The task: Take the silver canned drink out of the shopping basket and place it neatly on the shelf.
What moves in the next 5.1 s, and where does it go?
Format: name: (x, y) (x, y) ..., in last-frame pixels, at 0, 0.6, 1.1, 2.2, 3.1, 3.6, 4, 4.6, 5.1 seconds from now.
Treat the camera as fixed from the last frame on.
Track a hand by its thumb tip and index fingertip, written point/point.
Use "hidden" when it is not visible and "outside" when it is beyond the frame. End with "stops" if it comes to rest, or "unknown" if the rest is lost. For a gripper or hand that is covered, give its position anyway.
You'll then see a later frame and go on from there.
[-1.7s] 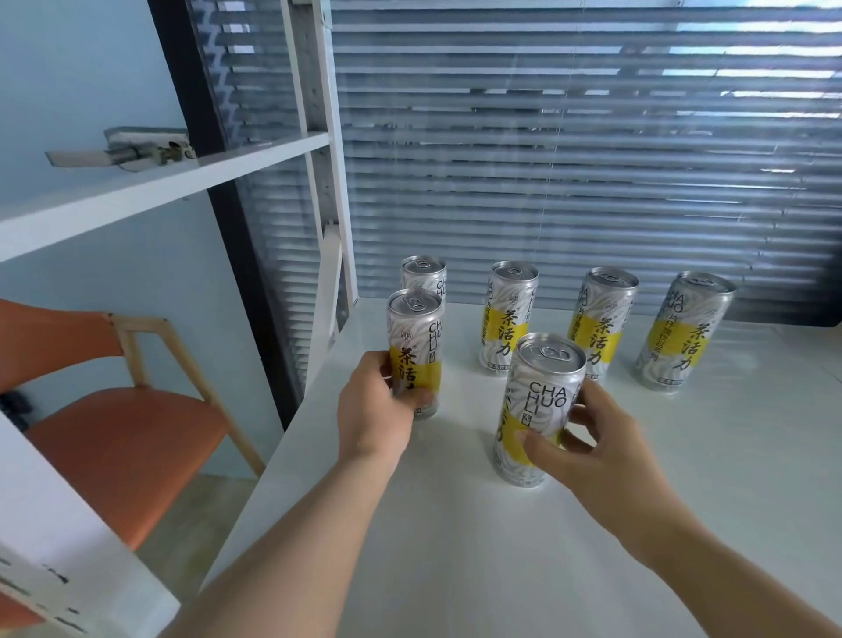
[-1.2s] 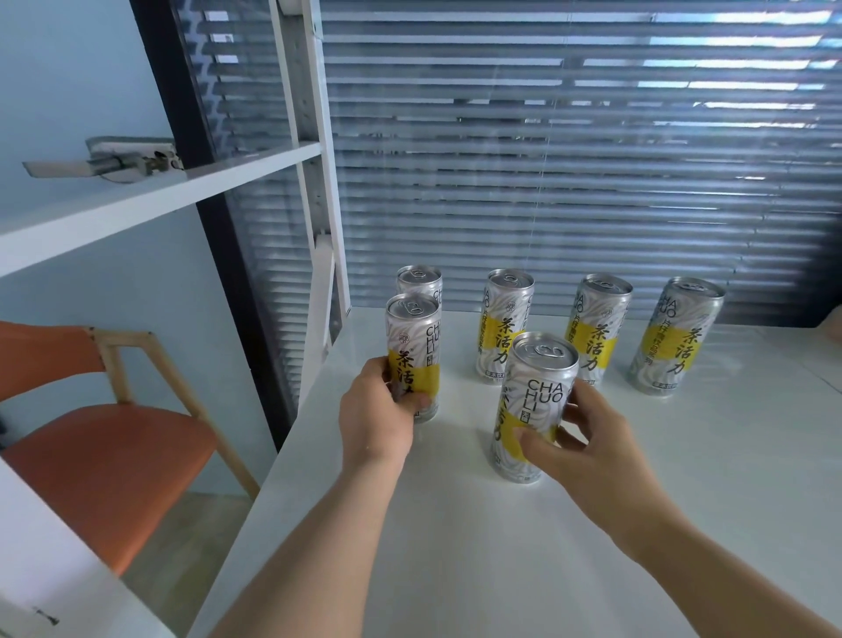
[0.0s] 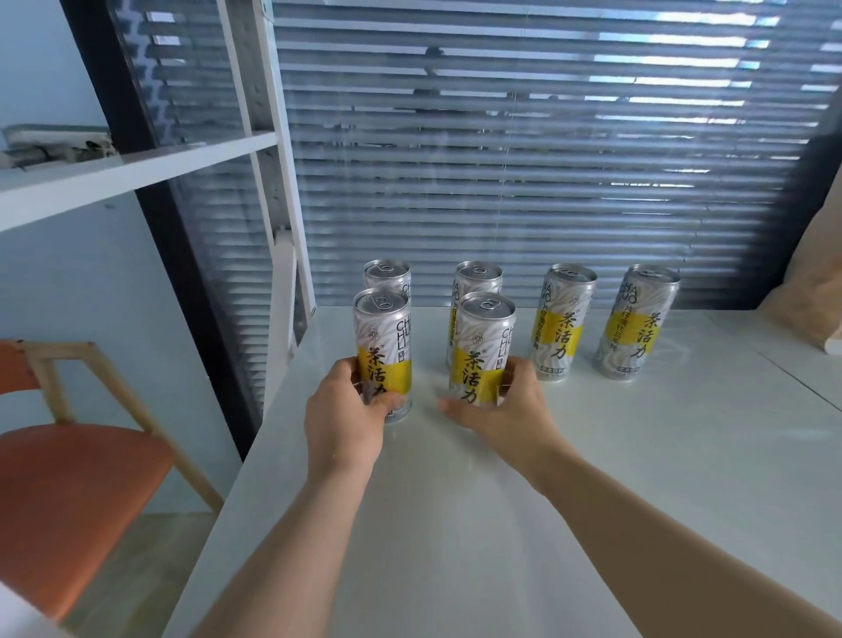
left hand: (400, 391)/(367, 363) (405, 391)/(374, 364) (403, 386)/(376, 360) (381, 384)/(342, 363) unknown
right hand: (440, 402)/(488, 365) (460, 388)/(490, 354) (459, 386)/(491, 353) (482, 387)/(518, 358) unknown

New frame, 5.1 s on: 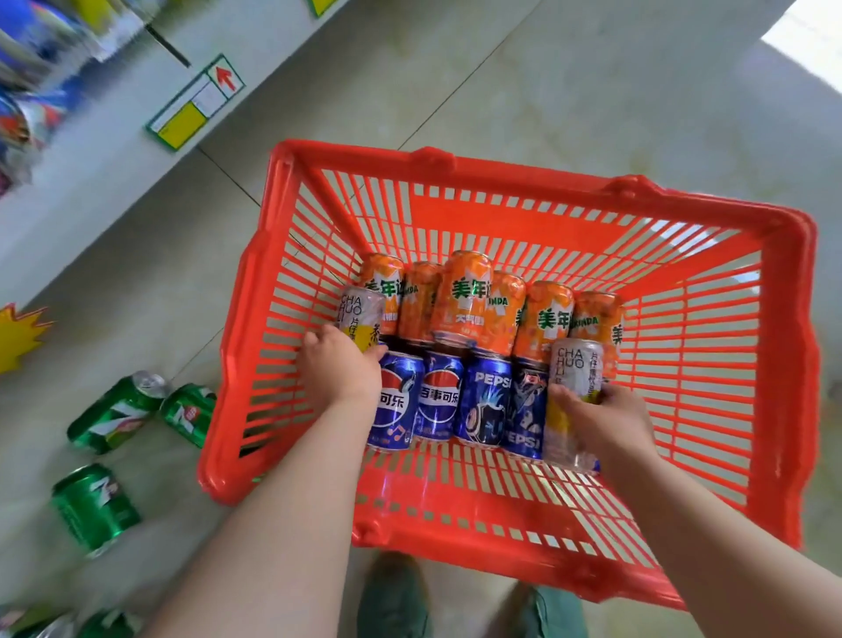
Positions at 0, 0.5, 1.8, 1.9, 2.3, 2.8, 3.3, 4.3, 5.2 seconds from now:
silver and yellow tea can: (572, 401) (558, 357) hidden hidden hidden hidden hidden hidden hidden
left hand: (383, 339)/(332, 336) (384, 322)/(340, 325) unknown
right hand: (549, 380)/(565, 399) (533, 337)/(545, 339) unknown

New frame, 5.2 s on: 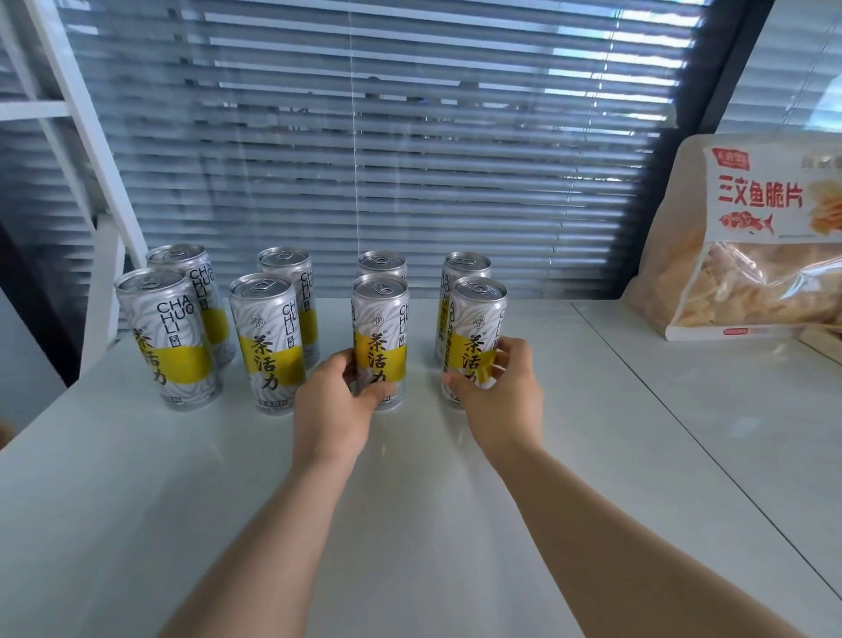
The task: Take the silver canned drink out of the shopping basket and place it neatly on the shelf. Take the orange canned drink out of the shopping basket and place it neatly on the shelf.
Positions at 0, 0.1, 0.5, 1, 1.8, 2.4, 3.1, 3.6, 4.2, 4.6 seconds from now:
left hand: (392, 382)/(369, 356) (393, 382)/(370, 357) (394, 380)/(371, 356) (395, 384)/(376, 362) (438, 492)/(418, 485) outside outside outside outside outside
right hand: (446, 372)/(483, 344) (446, 371)/(483, 343) (444, 369)/(483, 343) (447, 370)/(486, 333) (666, 541)/(648, 552) unknown

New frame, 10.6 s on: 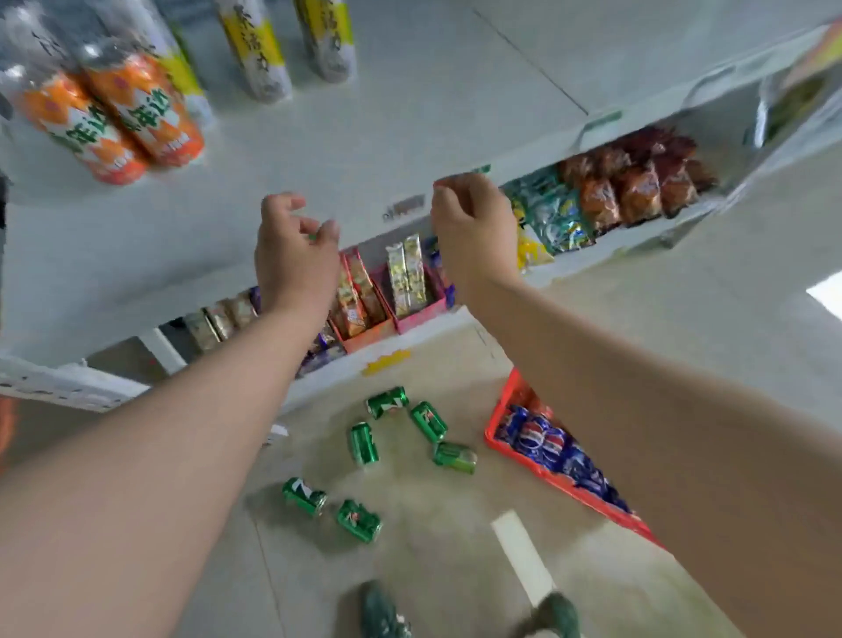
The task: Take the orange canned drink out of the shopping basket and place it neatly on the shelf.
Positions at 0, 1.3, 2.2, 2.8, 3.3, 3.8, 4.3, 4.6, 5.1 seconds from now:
orange Mirinda can: hidden (575, 402) (543, 400) (572, 385) (597, 324) (546, 233) (283, 135) (133, 148) (97, 191)
orange Mirinda can: hidden (615, 419) (566, 409) (598, 393) (638, 325) (606, 222) (383, 138) (245, 154) (216, 164)
left hand: (327, 217)/(302, 197) (588, 399)/(564, 390) (558, 402)/(535, 394) (587, 387)/(573, 381) (613, 324)/(595, 315) (585, 224)/(532, 224) (313, 139)/(289, 115) (173, 158)/(155, 125) (149, 208)/(95, 173)
right hand: (443, 195)/(430, 197) (642, 418)/(637, 422) (563, 405)/(564, 414) (590, 396)/(593, 398) (638, 337)/(622, 340) (618, 233)/(592, 238) (381, 163)/(380, 163) (241, 183)/(244, 163) (207, 203)/(230, 147)

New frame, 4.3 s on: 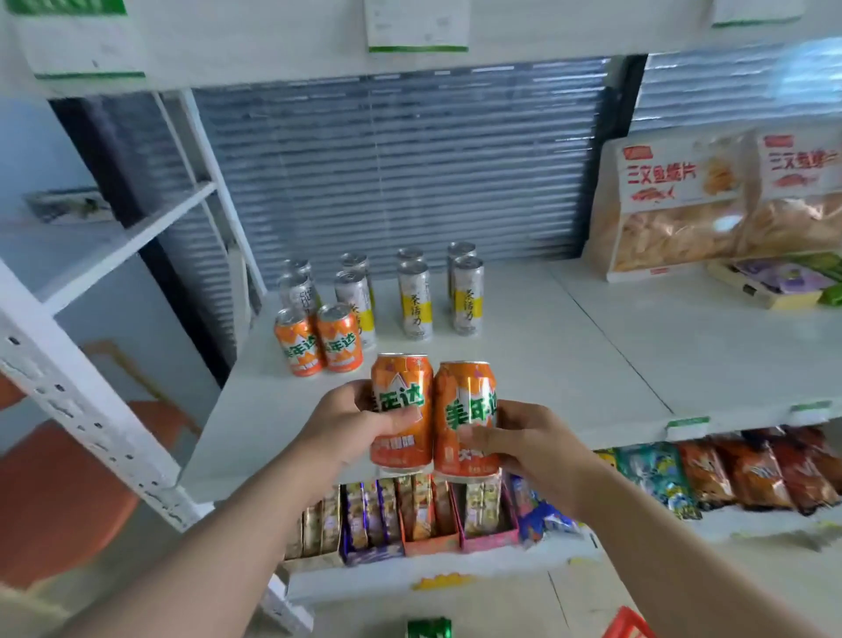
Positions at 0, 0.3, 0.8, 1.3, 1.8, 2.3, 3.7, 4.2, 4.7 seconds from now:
orange Mirinda can: (401, 413) (313, 388) (276, 390) (275, 388) (279, 370) (279, 367) (277, 368) stops
orange Mirinda can: (466, 420) (373, 399) (352, 386) (352, 388) (351, 388) (349, 389) (326, 363) (316, 364) (316, 364)
left hand: (419, 416)/(409, 394) (331, 396)/(329, 370) (300, 406)/(279, 375) (304, 404)/(269, 380) (297, 384)/(271, 365) (298, 384)/(271, 362) (299, 386)/(271, 362) (290, 388)/(252, 361) (402, 442)/(389, 437)
right hand: (460, 440)/(461, 432) (364, 418)/(370, 401) (335, 410)/(364, 375) (327, 416)/(361, 374) (330, 414)/(362, 374) (331, 417)/(360, 377) (311, 395)/(340, 355) (339, 388)/(360, 367) (477, 473)/(468, 489)

